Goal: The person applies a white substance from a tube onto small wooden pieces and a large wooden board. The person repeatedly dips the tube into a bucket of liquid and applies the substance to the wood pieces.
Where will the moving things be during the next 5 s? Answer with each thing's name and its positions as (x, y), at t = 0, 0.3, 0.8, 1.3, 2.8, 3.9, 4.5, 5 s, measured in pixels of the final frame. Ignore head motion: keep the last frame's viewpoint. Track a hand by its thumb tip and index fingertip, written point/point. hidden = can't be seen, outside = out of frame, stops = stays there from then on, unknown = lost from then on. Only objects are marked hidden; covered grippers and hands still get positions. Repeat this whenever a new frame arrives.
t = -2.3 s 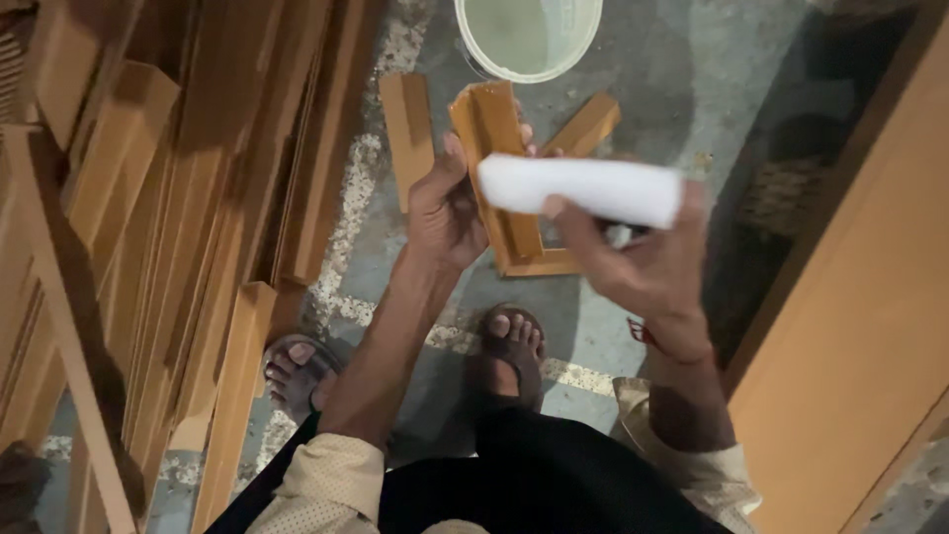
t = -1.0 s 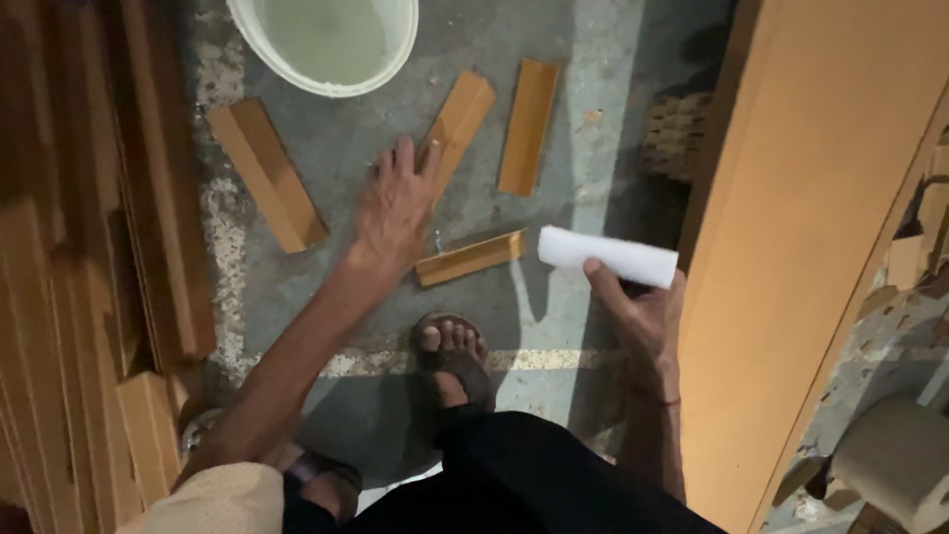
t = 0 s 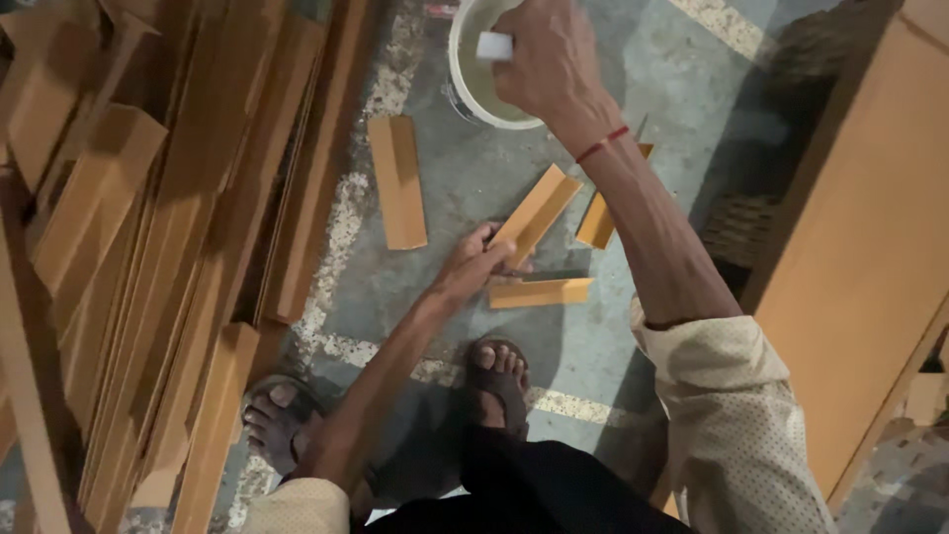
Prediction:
white foam applicator: (497, 46) (523, 28) (586, 37) (634, 113) (671, 210) (657, 203) (614, 262) (602, 255)
short brown angle piece: (534, 217) (544, 215) (532, 216) (522, 218) (566, 223) (555, 228) (543, 222) (549, 206)
left hand: (505, 245)/(515, 231) (522, 204)/(542, 226) (536, 252)/(545, 237) (480, 230)/(539, 236) (494, 252)/(562, 231) (503, 260)/(548, 228) (506, 242)/(538, 224) (528, 246)/(540, 219)
right hand: (503, 64)/(497, 43) (545, 28)/(560, 19) (622, 25)/(611, 32) (656, 109)/(646, 123) (661, 211)/(681, 190) (643, 212)/(662, 191) (606, 249)/(620, 228) (585, 259)/(593, 231)

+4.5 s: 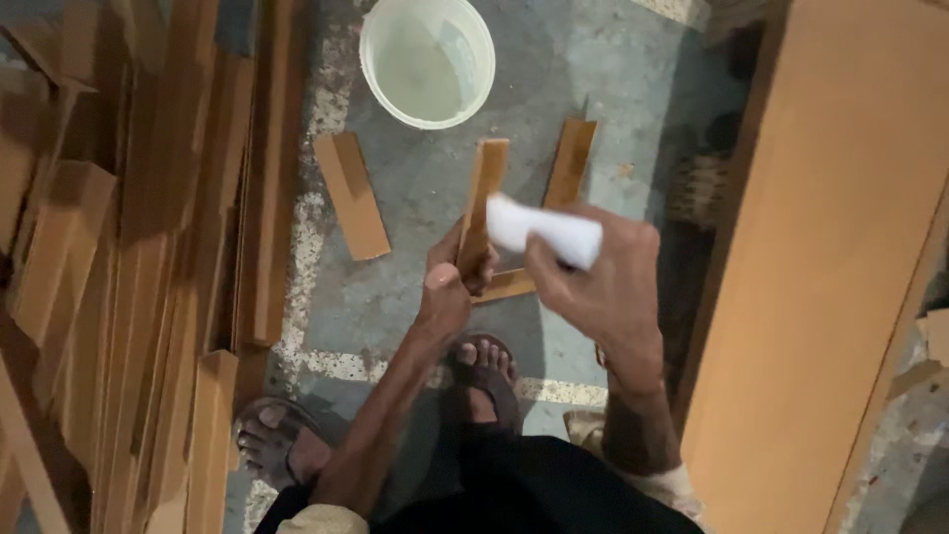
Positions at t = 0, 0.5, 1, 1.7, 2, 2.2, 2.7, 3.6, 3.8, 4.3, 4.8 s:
white foam applicator: (544, 233) (536, 229) (539, 214) (495, 258) (502, 298) (534, 268) (519, 310) (510, 290) (491, 237) (493, 321) (481, 305)
short brown angle piece: (482, 208) (485, 191) (486, 214) (443, 225) (439, 225) (438, 228) (431, 226) (429, 223) (442, 220) (409, 223) (397, 211)
left hand: (456, 234)/(494, 213) (478, 234)/(494, 208) (441, 273)/(496, 201) (395, 198)/(462, 160) (385, 194)/(454, 176) (386, 191)/(456, 171) (379, 184)/(441, 166) (390, 177)/(453, 172) (405, 185)/(468, 177) (344, 172)/(418, 157) (330, 170)/(409, 157)
right hand: (533, 222)/(545, 199) (519, 235)/(525, 207) (522, 214)/(533, 187) (477, 269)/(480, 244) (489, 312)/(488, 284) (497, 271)/(502, 239) (495, 313)/(497, 282) (487, 300)/(501, 283) (464, 243)/(485, 234) (477, 329)/(473, 301) (461, 303)/(459, 276)

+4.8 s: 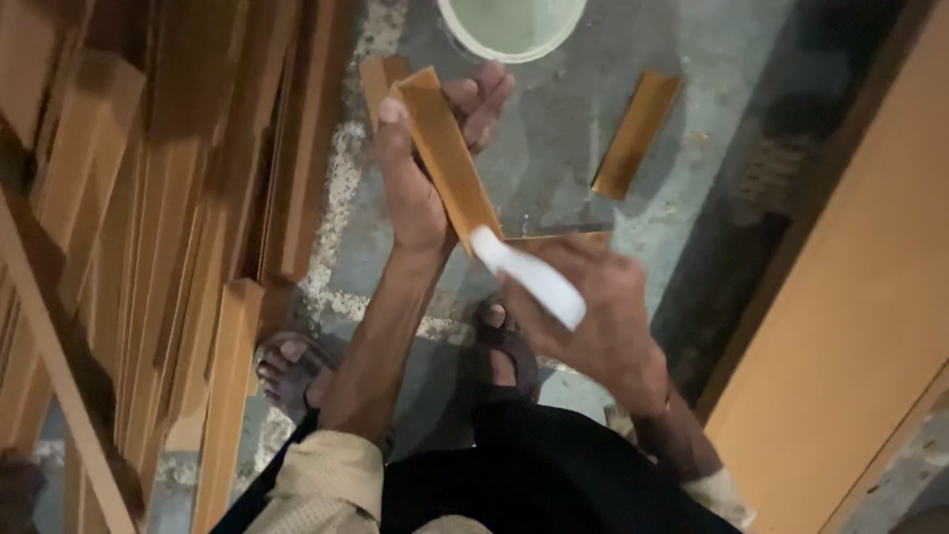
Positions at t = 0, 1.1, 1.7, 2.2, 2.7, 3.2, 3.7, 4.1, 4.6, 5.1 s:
white foam applicator: (529, 277) (538, 272) (522, 262) (488, 158) (574, 311) (572, 150) (562, 243) (549, 165) (517, 287) (529, 204)
short brown angle piece: (448, 160) (430, 167) (445, 164) (468, 198) (440, 160) (493, 191) (483, 183) (498, 198) (455, 161) (448, 159)
left hand: (381, 103)/(469, 99) (359, 111)/(453, 103) (383, 108)/(468, 92) (404, 121)/(485, 97) (363, 111)/(452, 65) (454, 131)/(488, 124) (443, 131)/(472, 116) (479, 139)/(490, 129) (396, 118)/(438, 88) (396, 118)/(431, 112)
right hand: (507, 272)/(510, 242) (511, 275)/(508, 244) (487, 253)/(491, 225) (455, 160)/(467, 116) (540, 309)/(543, 275) (530, 145)/(553, 109) (517, 231)/(533, 199) (512, 168)/(521, 137) (504, 298)/(499, 266) (508, 203)/(516, 175)

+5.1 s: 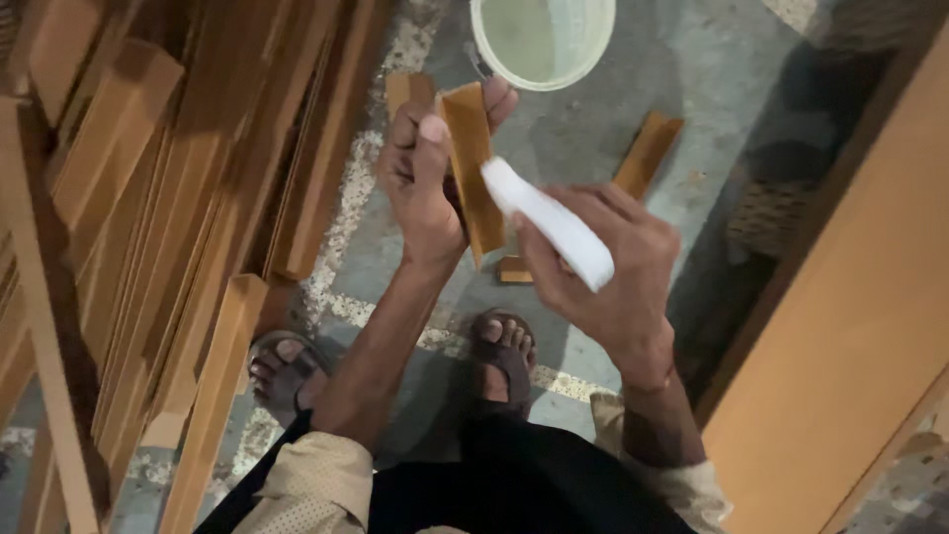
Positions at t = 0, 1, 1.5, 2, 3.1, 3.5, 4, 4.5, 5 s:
white foam applicator: (549, 223) (532, 259) (553, 198) (597, 246) (575, 319) (528, 329) (547, 285) (569, 165) (620, 166)
short brown angle piece: (473, 174) (467, 177) (486, 197) (486, 187) (455, 170) (455, 163) (482, 172) (506, 209) (508, 211)
left hand: (429, 130)/(462, 128) (416, 127)/(472, 89) (431, 130)/(498, 102) (435, 126)/(499, 85) (386, 102)/(453, 68) (377, 90)/(446, 58) (421, 110)/(490, 81) (461, 142)/(507, 123) (465, 144)/(512, 130)
right hand: (528, 220)/(539, 194) (505, 261)/(509, 230) (521, 221)/(534, 189) (560, 257)/(578, 217) (534, 320)/(539, 279) (507, 339)/(509, 306) (517, 279)/(524, 249) (539, 151)/(556, 124) (587, 151)/(614, 125)

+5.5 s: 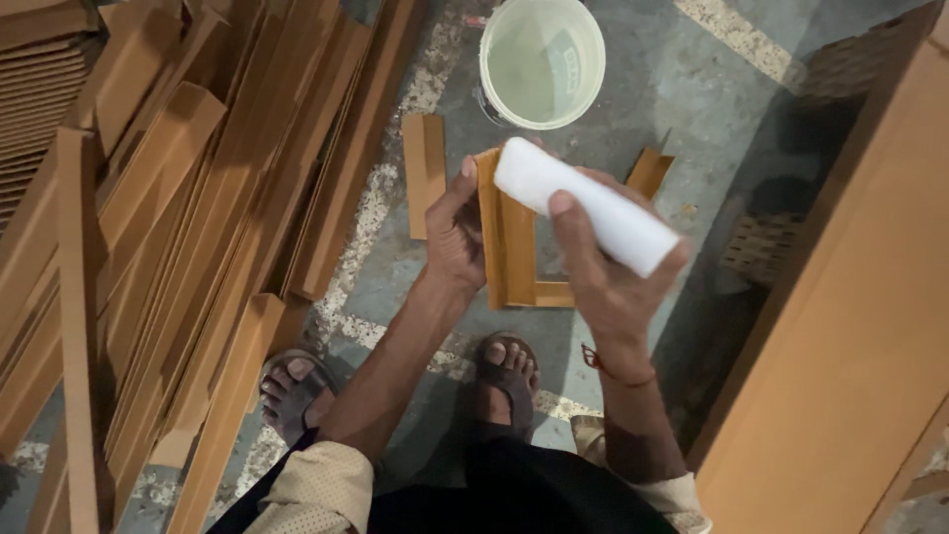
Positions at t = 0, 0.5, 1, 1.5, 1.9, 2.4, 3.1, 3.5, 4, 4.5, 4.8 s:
white foam applicator: (587, 206) (606, 235) (542, 287) (557, 251) (642, 293) (570, 300) (607, 308) (603, 270) (558, 60) (543, 51) (584, 33)
short brown angle piece: (507, 230) (494, 215) (483, 212) (504, 201) (559, 222) (564, 205) (565, 187) stops
short brown angle piece: (424, 172) (424, 172) (424, 172) (424, 172) (424, 172) (424, 172) (424, 172) (425, 151) (422, 169) (383, 116) (420, 123)
left hand: (466, 160)/(516, 142) (448, 147)/(508, 130) (445, 156)/(499, 136) (453, 144)/(500, 123) (522, 169)/(545, 162) (539, 172)/(550, 161) (528, 181)/(513, 154) (449, 202)/(396, 158) (418, 190)/(412, 178) (424, 189)/(434, 165) (449, 190)/(468, 171)
right hand: (564, 203)/(586, 184) (567, 224)/(583, 206) (521, 292)/(528, 270) (526, 251)/(556, 234) (612, 290)/(622, 273) (554, 300)/(563, 274) (587, 303)/(599, 290) (580, 267)/(598, 244) (569, 76)/(573, 45) (551, 55)/(570, 33) (645, 13)/(649, 10)

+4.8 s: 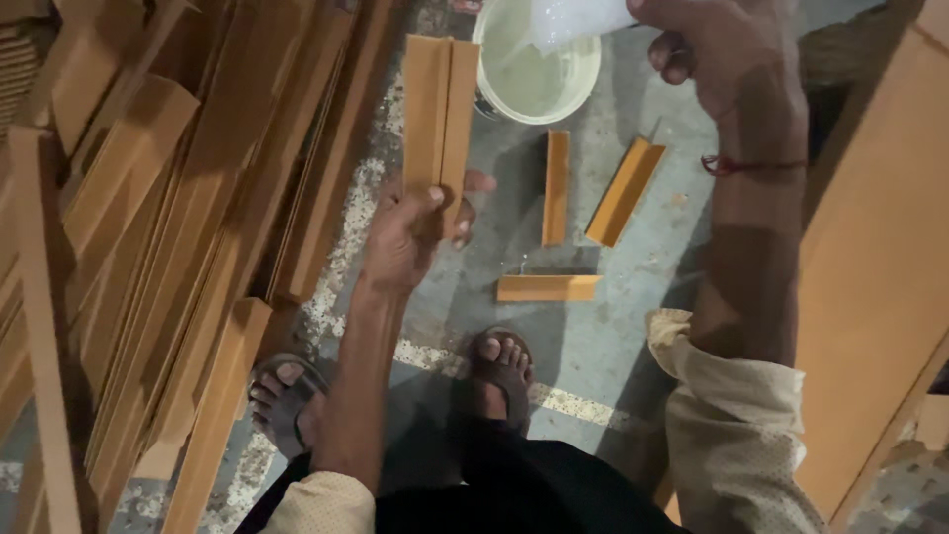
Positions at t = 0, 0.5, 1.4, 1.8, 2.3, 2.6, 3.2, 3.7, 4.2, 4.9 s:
white foam applicator: (581, 18) (594, 82) (557, 200) (645, 130) (674, 150) (571, 230) (568, 216) (596, 195) (612, 195) (577, 198)
short brown angle piece: (439, 133) (457, 152) (504, 167) (534, 184) (542, 181) (539, 169) (538, 165) (535, 172) (541, 174) (542, 180)
left hand: (443, 185)/(463, 164) (394, 158)/(475, 166) (420, 203)/(506, 215) (419, 217)/(539, 195) (426, 210)/(528, 219) (432, 212)/(529, 210) (487, 212)/(516, 164) (482, 217)/(514, 156) (481, 212)/(518, 159) (459, 243)/(513, 135)
right hand: outside (617, 63)/(608, 80) (555, 202)/(577, 177) (636, 127)/(642, 111) (665, 137)/(678, 123) (569, 230)/(570, 210) (554, 210)/(566, 193) (582, 189)/(596, 165) (581, 185)/(601, 168) (556, 197)/(569, 177)

